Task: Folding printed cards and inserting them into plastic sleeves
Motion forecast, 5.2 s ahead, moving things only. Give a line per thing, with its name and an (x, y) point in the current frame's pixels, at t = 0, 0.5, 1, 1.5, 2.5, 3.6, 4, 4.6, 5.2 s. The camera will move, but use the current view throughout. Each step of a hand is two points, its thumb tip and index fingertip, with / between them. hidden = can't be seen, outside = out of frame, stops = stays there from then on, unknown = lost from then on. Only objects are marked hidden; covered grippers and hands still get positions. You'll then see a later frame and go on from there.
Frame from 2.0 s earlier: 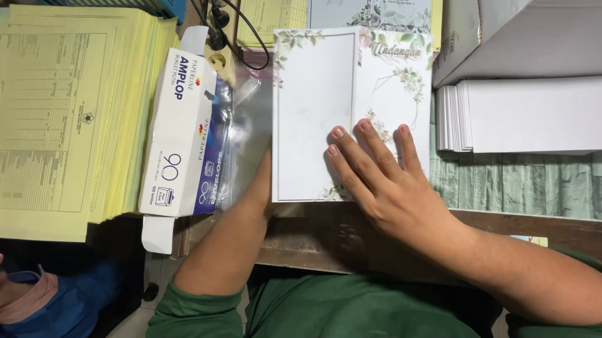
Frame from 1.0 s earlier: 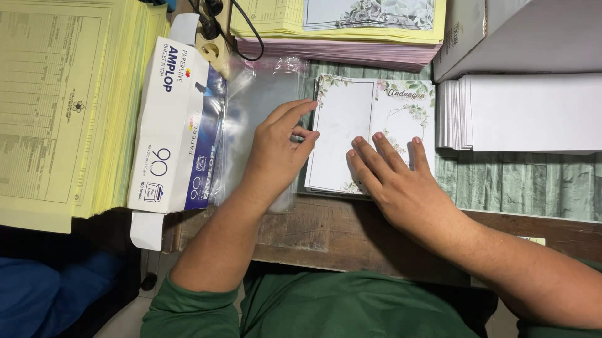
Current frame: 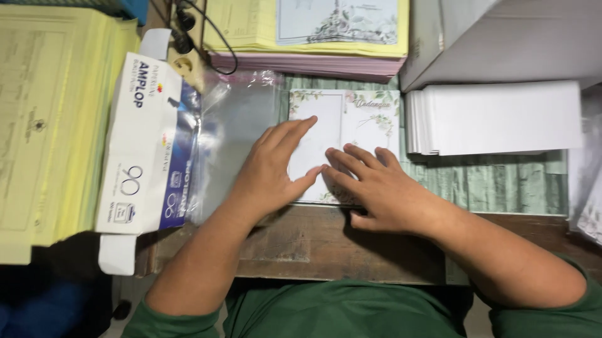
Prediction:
left hand: (319, 167)/(318, 119) (335, 205)/(346, 138) (338, 210)/(344, 164) (339, 205)/(344, 161) stops
right hand: (357, 219)/(325, 169) (360, 132)/(348, 124) (355, 109)/(338, 83) (345, 118)/(337, 89) (336, 127)/(338, 83) (334, 123)/(341, 87) (340, 120)/(345, 84) (335, 119)/(340, 84) (336, 118)/(339, 86)

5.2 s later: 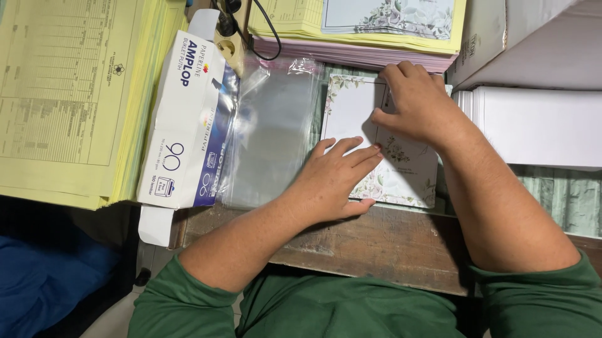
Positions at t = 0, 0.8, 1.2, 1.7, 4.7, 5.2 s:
left hand: (372, 202)/(379, 158) (370, 203)/(380, 159) (371, 203)/(381, 157) (372, 203)/(381, 170) (368, 160)/(378, 145) (375, 168)/(384, 151)
right hand: (375, 113)/(382, 81) (388, 101)/(381, 78) (387, 106)/(382, 82) (385, 112)/(384, 83) unknown

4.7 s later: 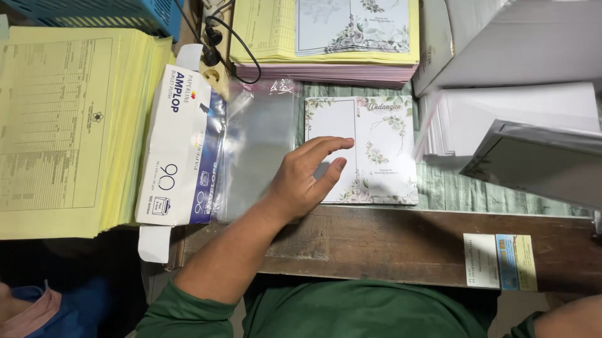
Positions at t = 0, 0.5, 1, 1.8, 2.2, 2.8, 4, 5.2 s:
floral invitation card: hidden hidden hidden (458, 135) (447, 145) (429, 149) (200, 91) (195, 99)
clear plastic sleeve: hidden hidden hidden (441, 137) (432, 145) (420, 149) (363, 153) (256, 156)
left hand: (343, 160)/(352, 147) (351, 168)/(358, 152) (351, 166)/(358, 153) (330, 144)/(328, 133) (337, 154)/(304, 141) (336, 154)/(342, 148) (171, 145)/(158, 136) (140, 178)/(115, 171)

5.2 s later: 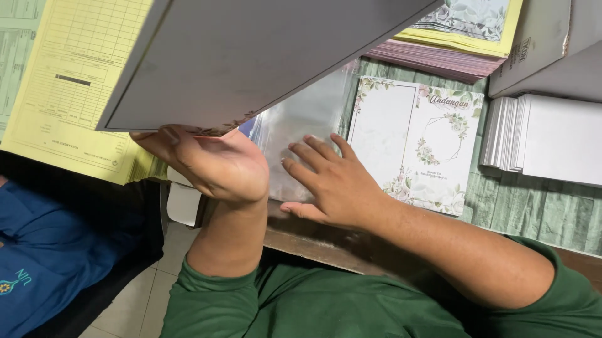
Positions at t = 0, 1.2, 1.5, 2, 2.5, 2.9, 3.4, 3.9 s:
floral invitation card: (254, 56) (368, 104) (375, 109) (371, 110) (367, 108) (373, 105) (353, 118) (437, 143)
left hand: (183, 133)/(160, 122) (370, 155)/(337, 78) (370, 142)/(339, 77) (372, 147)/(340, 80) (371, 143)/(343, 79) (339, 117)/(283, 58) (377, 135)/(380, 96) (366, 125)/(376, 91)
right hand: (283, 208)/(286, 162) (379, 176)/(386, 70) (387, 167)/(376, 81) (382, 168)/(374, 85) (384, 165)/(378, 81) (441, 129)/(394, 76) (358, 230)/(372, 120) (438, 193)/(412, 154)

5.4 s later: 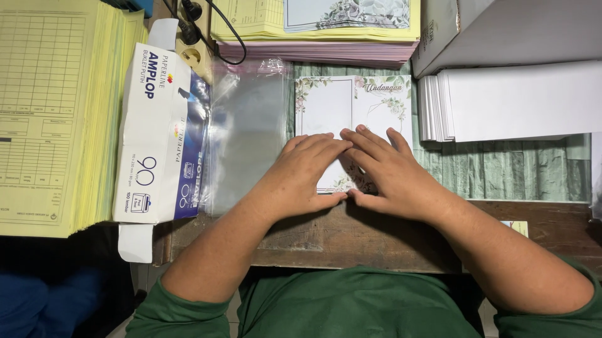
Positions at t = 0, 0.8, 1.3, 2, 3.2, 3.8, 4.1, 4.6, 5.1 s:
stack of floral invitation cards: (353, 136) (353, 136) (353, 136) (353, 136) (409, 221) (417, 221) (416, 219) stops
left hand: (344, 197)/(349, 146) (347, 197)/(352, 158) (350, 200)/(352, 162) (347, 170)/(332, 143) (341, 226)/(351, 211) (344, 223)/(356, 209) (344, 222)/(355, 209) (342, 218)/(355, 205) (340, 215)/(354, 202)
right hand: (348, 195)/(343, 153) (351, 110)/(348, 69) (339, 115)/(350, 78) (366, 111)/(358, 92) (345, 142)/(352, 83) (352, 156)/(366, 99) stops

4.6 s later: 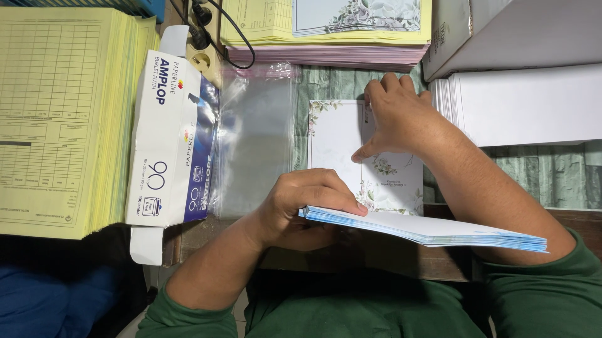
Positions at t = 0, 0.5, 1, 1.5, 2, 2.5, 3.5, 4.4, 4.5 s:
stack of floral invitation cards: (423, 229) (423, 226) (417, 205) (400, 177) (378, 174) (371, 165) (396, 118) stops
floral invitation card: (365, 157) (365, 157) (363, 154) (395, 132) (359, 148) (355, 157) hidden hidden hidden
left hand: (348, 226)/(362, 213) (347, 223)/(361, 210) (347, 203)/(357, 191) (335, 190)/(333, 165) (336, 177)/(335, 168) (335, 177)/(297, 161) (336, 159)/(318, 131) (331, 146)/(305, 126) (329, 144)/(305, 123)
right hand: (360, 163)/(372, 102) (358, 164)/(371, 102) (379, 138)/(375, 105) (460, 124)/(440, 106) (422, 188)/(401, 154) (433, 166)/(408, 150) (415, 154)/(420, 120) (420, 150)/(452, 107) (420, 150)/(452, 107)

